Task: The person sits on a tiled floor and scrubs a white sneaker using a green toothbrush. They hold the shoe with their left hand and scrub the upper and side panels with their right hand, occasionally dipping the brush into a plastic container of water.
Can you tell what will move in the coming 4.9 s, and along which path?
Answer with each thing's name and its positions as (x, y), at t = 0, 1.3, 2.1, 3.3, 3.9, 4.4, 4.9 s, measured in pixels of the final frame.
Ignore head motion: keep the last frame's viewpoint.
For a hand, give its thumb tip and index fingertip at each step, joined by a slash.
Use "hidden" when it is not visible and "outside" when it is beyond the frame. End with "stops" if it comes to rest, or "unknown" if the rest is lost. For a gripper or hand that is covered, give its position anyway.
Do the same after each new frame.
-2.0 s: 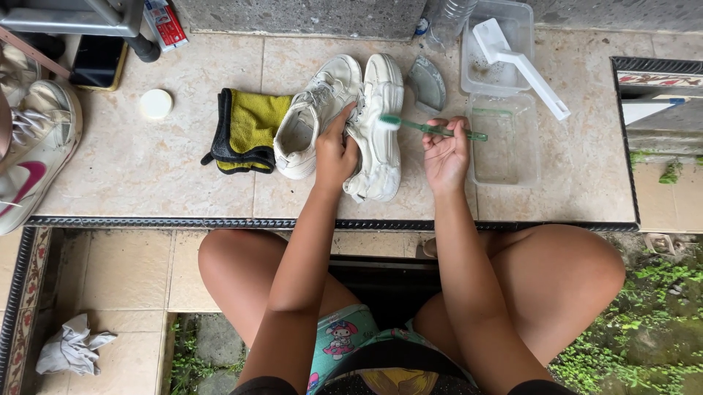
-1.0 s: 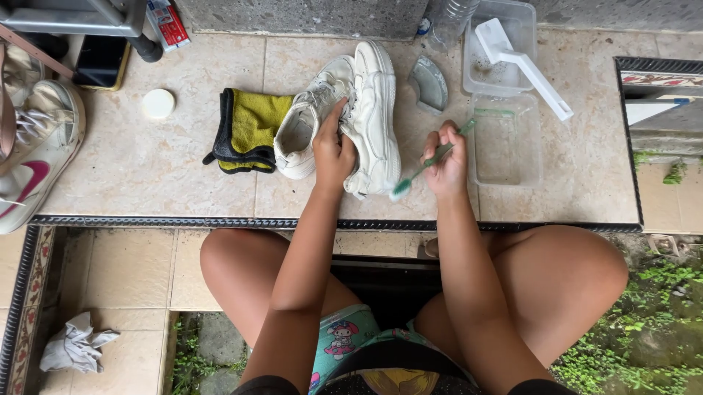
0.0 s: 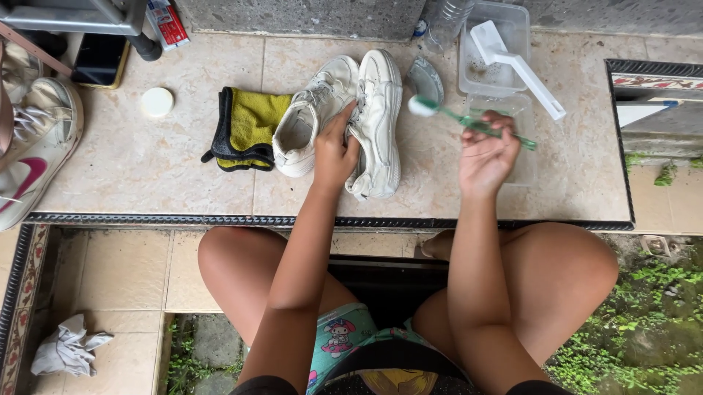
green toothbrush: (472, 123) (526, 111) (525, 109) (508, 95) stops
right hand: (510, 126)/(498, 129) (547, 133)/(545, 120) (541, 132)/(548, 118) (531, 108)/(524, 95) (524, 108)/(521, 91) stops

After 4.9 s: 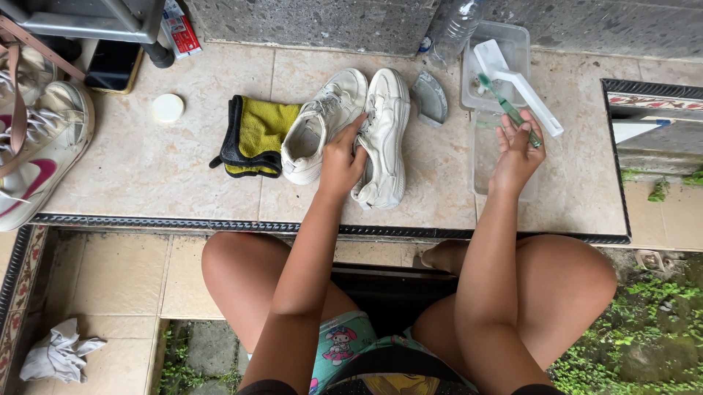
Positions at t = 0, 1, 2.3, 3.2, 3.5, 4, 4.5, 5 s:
green toothbrush: (509, 110) (512, 111) (510, 97) (485, 127) (445, 141) (442, 141) (440, 142) (438, 152)
right hand: (527, 127)/(524, 113) (531, 129)/(527, 115) (533, 98)/(522, 97) (527, 125)/(529, 126) (483, 127)/(483, 127) (481, 129)/(482, 130) (478, 131)/(477, 131) (475, 129)/(474, 132)

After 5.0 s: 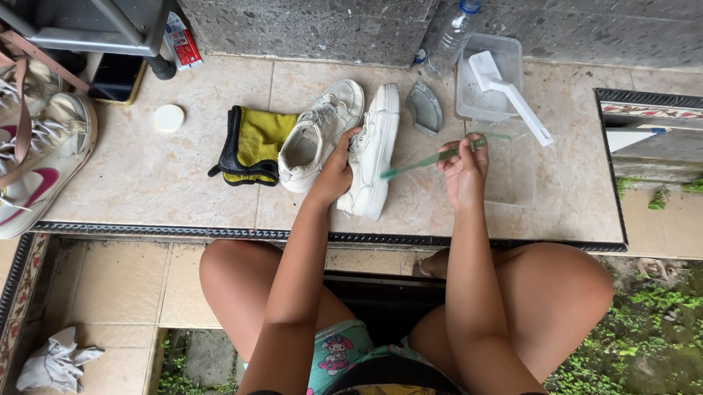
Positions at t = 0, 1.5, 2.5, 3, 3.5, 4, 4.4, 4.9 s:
green toothbrush: (433, 159) (408, 178) (398, 176) (402, 181) (407, 178) (413, 176) (417, 174) (426, 177)
right hand: (468, 137)/(468, 139) (439, 153)/(441, 151) (430, 154)/(432, 153) (430, 157)/(432, 155) (439, 154)/(442, 152) (441, 149)/(442, 148) (448, 151)/(449, 148) (456, 153)/(457, 151)

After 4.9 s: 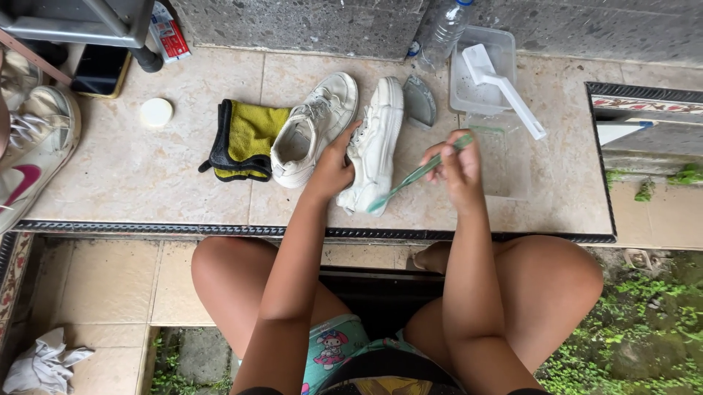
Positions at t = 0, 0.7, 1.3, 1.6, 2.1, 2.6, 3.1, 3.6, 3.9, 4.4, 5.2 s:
green toothbrush: (421, 171) (442, 164) (408, 184) (429, 169) (425, 165) (420, 162) stops
right hand: (451, 147)/(451, 144) (477, 139)/(474, 137) (425, 162)/(429, 159) (459, 144)/(460, 142) (461, 137)/(458, 136) (427, 149)/(433, 136) (435, 140)/(440, 135) (434, 140)/(441, 136) (426, 148)/(431, 142) (432, 144)/(440, 140) (429, 143)/(437, 132)

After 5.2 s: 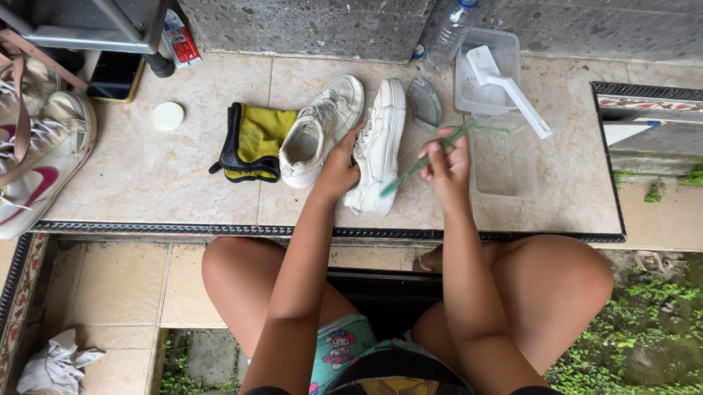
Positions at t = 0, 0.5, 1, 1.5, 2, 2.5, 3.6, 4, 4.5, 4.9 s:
right hand: (435, 143)/(442, 133) (441, 140)/(447, 136) (440, 141)/(445, 136) (433, 142)/(435, 138) (430, 143)/(434, 138) (417, 150)/(423, 145) (437, 142)/(446, 138) (430, 146)/(439, 138) (437, 142)/(444, 136) (424, 150)/(431, 142)

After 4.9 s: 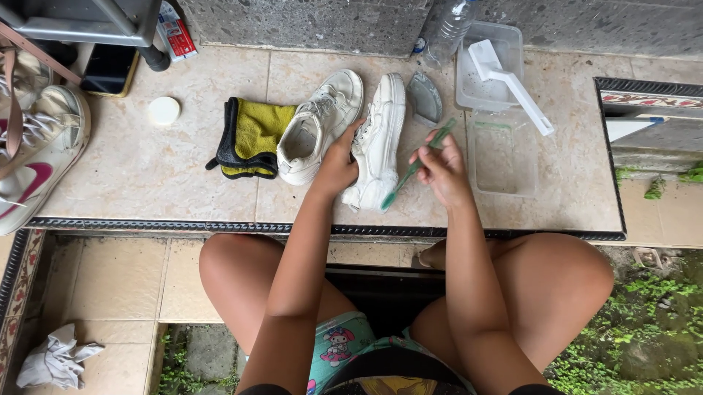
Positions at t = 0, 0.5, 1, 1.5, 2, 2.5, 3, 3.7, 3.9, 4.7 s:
white sneaker: (378, 143) (378, 142) (377, 142) (378, 143) (378, 143) (377, 142) (378, 144) (383, 167) (387, 173) (379, 168)
green toothbrush: (418, 162) (420, 162) (420, 161) (416, 163) (421, 159) (422, 159) (421, 156) (425, 166) (436, 176) (480, 228)
left hand: (364, 158)/(366, 118) (366, 157)/(367, 119) (365, 158)/(365, 119) (365, 158)/(365, 119) (366, 159)/(365, 119) (368, 158)/(366, 118) (374, 159)/(367, 120) (379, 178)/(370, 151) (374, 183)/(373, 156) (351, 180)/(366, 151)
right hand: (424, 146)/(431, 138) (424, 147)/(430, 140) (424, 144)/(427, 140) (422, 144)/(425, 139) (425, 145)/(430, 141) (428, 141)/(434, 136) (427, 141)/(432, 137) (423, 151)/(432, 144) (440, 162)/(448, 156) (503, 227)/(507, 229)

